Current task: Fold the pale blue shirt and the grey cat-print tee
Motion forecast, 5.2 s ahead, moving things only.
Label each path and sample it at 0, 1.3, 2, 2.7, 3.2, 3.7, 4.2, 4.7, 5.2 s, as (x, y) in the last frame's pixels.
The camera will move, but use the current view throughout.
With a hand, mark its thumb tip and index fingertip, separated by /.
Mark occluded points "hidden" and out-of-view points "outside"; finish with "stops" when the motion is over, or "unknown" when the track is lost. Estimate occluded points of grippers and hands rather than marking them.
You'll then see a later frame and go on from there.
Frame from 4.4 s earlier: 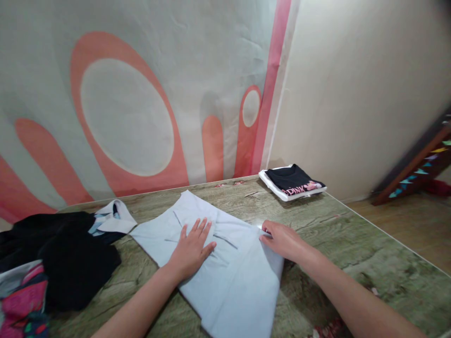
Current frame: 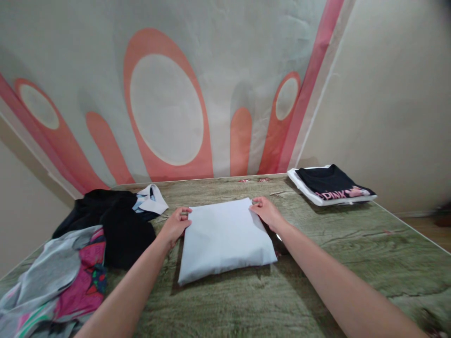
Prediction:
pale blue shirt: (224, 237) (223, 237) (225, 243) (227, 244) (229, 243) (230, 245) (230, 247) (227, 237) (226, 237)
left hand: (192, 222)/(192, 213) (230, 250)/(230, 230) (194, 208)/(192, 209) (195, 209)/(194, 209) (194, 224)/(191, 219) (198, 227)/(191, 236) (194, 232)/(192, 227) (199, 208)/(195, 206) (195, 207)/(197, 205)
right hand: (252, 207)/(253, 201) (236, 242)/(229, 226) (247, 199)/(247, 198) (251, 199)/(251, 200) (253, 201)/(254, 203) (258, 200)/(258, 201) (253, 202)/(256, 203) (253, 201)/(256, 201) (256, 198)/(258, 203)

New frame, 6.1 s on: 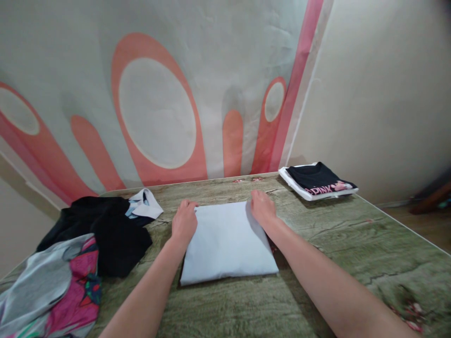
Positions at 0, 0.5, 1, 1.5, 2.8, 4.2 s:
pale blue shirt: (225, 240) (227, 241) (229, 238) (232, 243) (243, 239) (249, 286)
left hand: (196, 211)/(200, 206) (217, 219)/(216, 208) (217, 220)/(217, 208) (221, 225)/(225, 211) (192, 276)/(204, 255) (185, 234)/(187, 231)
right hand: (251, 200)/(251, 197) (232, 212)/(231, 202) (211, 303)/(208, 261) (234, 291)/(218, 271) (281, 297)/(265, 277) (301, 234)/(298, 237)

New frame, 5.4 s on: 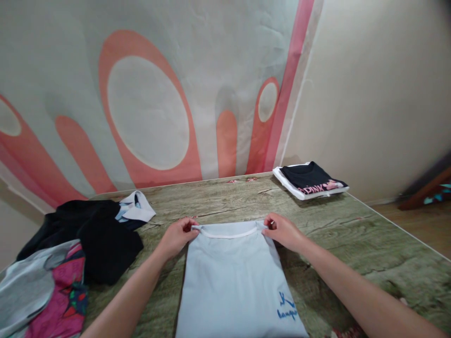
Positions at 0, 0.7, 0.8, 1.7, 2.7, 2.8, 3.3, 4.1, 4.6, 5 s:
pale blue shirt: (236, 282) (234, 276) (234, 275) (238, 280) (239, 275) (239, 267) stops
left hand: (200, 231)/(199, 228) (200, 227)/(200, 227) (201, 227)/(200, 226) (202, 238)/(199, 237) (203, 234)/(198, 229) (202, 227)/(197, 224) (202, 238)/(195, 243) (203, 240)/(195, 246) (201, 246)/(198, 249) (199, 258)/(199, 255)
right hand: (264, 231)/(265, 227) (263, 226)/(264, 227) (263, 226)/(263, 223) (264, 232)/(265, 230) (266, 232)/(264, 230) (267, 225)/(264, 224) (277, 237)/(281, 239) (274, 238)/(284, 245) (272, 237)/(282, 243) (272, 237)/(280, 241)

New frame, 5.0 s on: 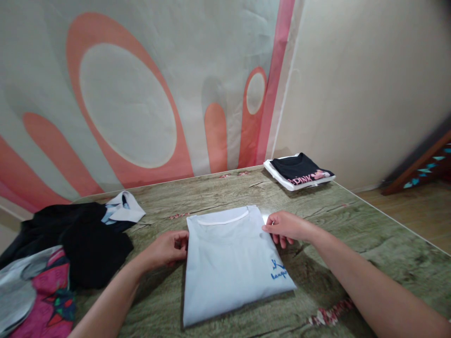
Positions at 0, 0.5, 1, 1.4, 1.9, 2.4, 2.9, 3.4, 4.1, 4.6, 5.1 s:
pale blue shirt: (233, 262) (232, 261) (232, 263) (231, 262) (232, 268) (233, 265) (232, 261) (232, 252) (233, 250) (234, 243) (235, 240)
left hand: (191, 255)/(191, 252) (191, 252)/(189, 253) (195, 242)/(183, 252) (189, 226)/(185, 228) (197, 228)/(192, 226) (195, 230)/(197, 233) (198, 233)/(201, 230) (201, 233)/(202, 229) (202, 234)/(203, 228) (203, 229)/(201, 221) (204, 227)/(201, 220)
right hand: (263, 229)/(270, 232) (265, 230)/(271, 233) (264, 230)/(271, 234) (262, 217)/(262, 212) (254, 218)/(255, 212) (257, 220)/(255, 222) (260, 224)/(255, 222) (259, 221)/(256, 220) (259, 218)/(256, 218) (260, 213)/(257, 213) (261, 211)/(258, 211)

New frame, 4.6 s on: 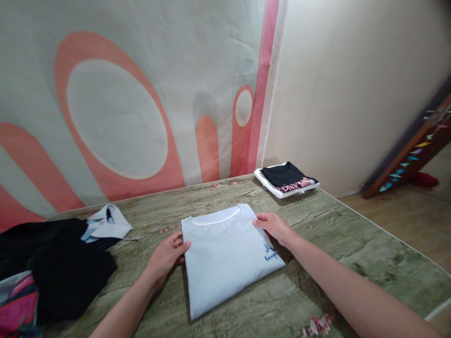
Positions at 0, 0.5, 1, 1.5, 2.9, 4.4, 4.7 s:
pale blue shirt: (226, 255) (228, 253) (235, 251) stops
stack of folded shirts with black Pink Panther tee: (285, 179) (285, 179) (285, 179) (285, 179) (317, 200) (234, 245) (233, 245)
left hand: (195, 242)/(193, 233) (196, 240)/(193, 232) (200, 239)/(197, 232) (193, 238)/(188, 228) (300, 187)/(287, 177) (208, 254)/(204, 240) (210, 245)/(212, 241)
right hand: (252, 223)/(250, 222) (253, 221)/(250, 221) (269, 209)/(266, 198) (289, 194)/(282, 185) (329, 208)/(310, 212) (256, 225)/(254, 219) (250, 221)/(248, 222)

